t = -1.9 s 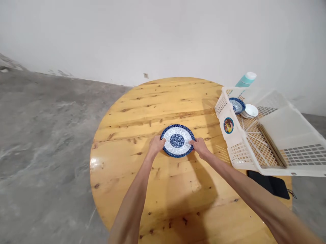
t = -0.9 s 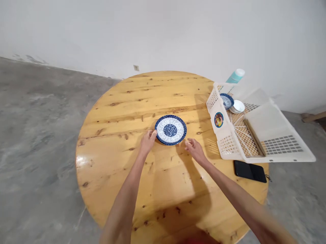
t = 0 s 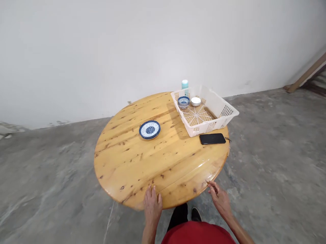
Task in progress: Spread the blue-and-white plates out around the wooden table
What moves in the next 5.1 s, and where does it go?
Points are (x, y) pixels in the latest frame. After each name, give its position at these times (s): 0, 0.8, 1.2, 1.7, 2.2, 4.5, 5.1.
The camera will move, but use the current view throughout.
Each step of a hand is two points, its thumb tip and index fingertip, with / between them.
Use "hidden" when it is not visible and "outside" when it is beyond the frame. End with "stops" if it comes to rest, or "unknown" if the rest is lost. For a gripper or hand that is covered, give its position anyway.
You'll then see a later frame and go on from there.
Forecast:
blue-and-white plate: (150, 129) (150, 129) (150, 129) (150, 129) (150, 129) (153, 133) (163, 160)
left hand: (157, 194)/(156, 187) outside (139, 239)/(143, 235) outside/(119, 241) (114, 212)/(120, 209) (145, 132)/(144, 134) (154, 154)/(152, 155)
right hand: (211, 189)/(207, 183) (205, 221)/(200, 218) (195, 234)/(192, 230) outside/(159, 242) (153, 222)/(152, 218) (161, 140)/(161, 140) (168, 172)/(169, 173)

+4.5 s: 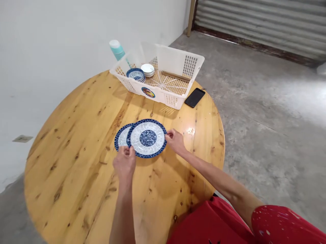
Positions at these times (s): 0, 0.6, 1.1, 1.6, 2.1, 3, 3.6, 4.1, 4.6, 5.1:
blue-and-white plate: (148, 138) (184, 151) (184, 151) (184, 152) (184, 152) (185, 154) stops
left hand: (137, 147)/(136, 151) (170, 156)/(169, 159) (171, 158)/(172, 162) (172, 158)/(172, 164) (172, 159)/(173, 165) (173, 162)/(175, 169) (137, 186)/(141, 188) (124, 209)/(130, 209) outside outside
right hand: (167, 136)/(166, 136) (201, 154)/(200, 154) (200, 155)/(199, 157) (200, 155)/(199, 157) (220, 152)/(218, 155) (203, 158)/(202, 160) (188, 183)/(187, 181) (187, 210)/(187, 203) outside/(195, 239) outside

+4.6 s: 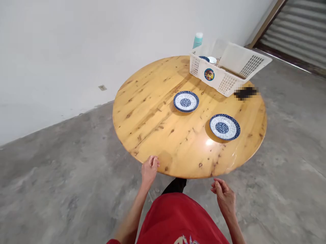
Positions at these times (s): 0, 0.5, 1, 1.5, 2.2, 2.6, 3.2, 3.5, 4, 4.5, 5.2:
blue-and-white plate: (186, 102) (186, 102) (186, 102) (186, 102) (186, 102) (186, 102) (185, 100) (180, 108) (164, 128) stops
left hand: (156, 158)/(159, 160) (130, 216)/(134, 216) (100, 203)/(106, 202) (82, 171)/(89, 172) (143, 101)/(143, 105) (172, 95)/(171, 97) (176, 94)/(174, 94) (171, 99)/(169, 99) (158, 118)/(157, 118) (159, 119)/(157, 119) (158, 119)/(155, 121)
right hand: (216, 181)/(213, 180) (204, 228)/(201, 222) (165, 213)/(167, 209) (132, 186)/(132, 185) (183, 121)/(183, 122) (193, 107)/(194, 109) (192, 107)/(193, 107) (183, 119)/(184, 119) (163, 139)/(165, 139) stops

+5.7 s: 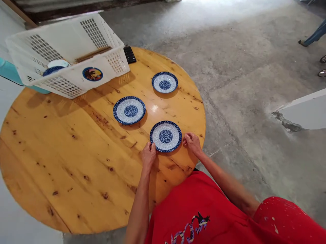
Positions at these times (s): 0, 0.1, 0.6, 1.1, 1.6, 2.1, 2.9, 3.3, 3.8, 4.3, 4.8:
blue-and-white plate: (129, 110) (129, 110) (129, 110) (129, 110) (129, 111) (119, 122) (115, 176) (112, 174) stops
left hand: (154, 144)/(154, 149) (154, 143)/(154, 149) (153, 143)/(154, 147) (119, 124)/(121, 128) (120, 120)/(120, 124) (108, 135)/(109, 141) (99, 191)/(99, 199) (94, 188)/(94, 194) (83, 224)/(91, 224) (117, 233)/(123, 231) outside
right hand: (185, 134)/(184, 137) (189, 132)/(188, 135) (199, 125)/(198, 127) (156, 112)/(155, 114) (143, 107)/(146, 107) unknown

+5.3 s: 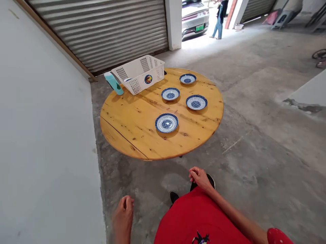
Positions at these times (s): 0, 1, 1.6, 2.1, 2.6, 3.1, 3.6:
blue-and-white plate: (167, 123) (166, 123) (161, 126) (161, 126) stops
left hand: (130, 197)/(133, 200) (156, 124)/(155, 128) (151, 125)/(148, 128) (151, 125)/(148, 128) (150, 125)/(148, 128) (150, 125)/(148, 128) (149, 121)/(146, 126)
right hand: (192, 172)/(190, 173) (176, 124)/(174, 127) (168, 131)/(167, 133) (167, 132)/(166, 134) (167, 132)/(165, 134) (166, 132)/(165, 134) (169, 129)/(168, 133)

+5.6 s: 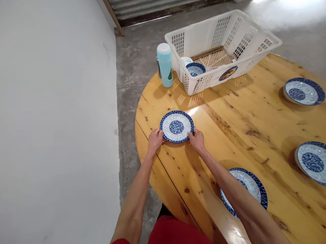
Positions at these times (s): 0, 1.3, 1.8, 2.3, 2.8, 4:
left hand: (163, 131)/(163, 136) (159, 132)/(160, 137) (180, 171)/(181, 172) (225, 188)/(219, 192) (230, 193)/(223, 196) (171, 136)/(171, 141)

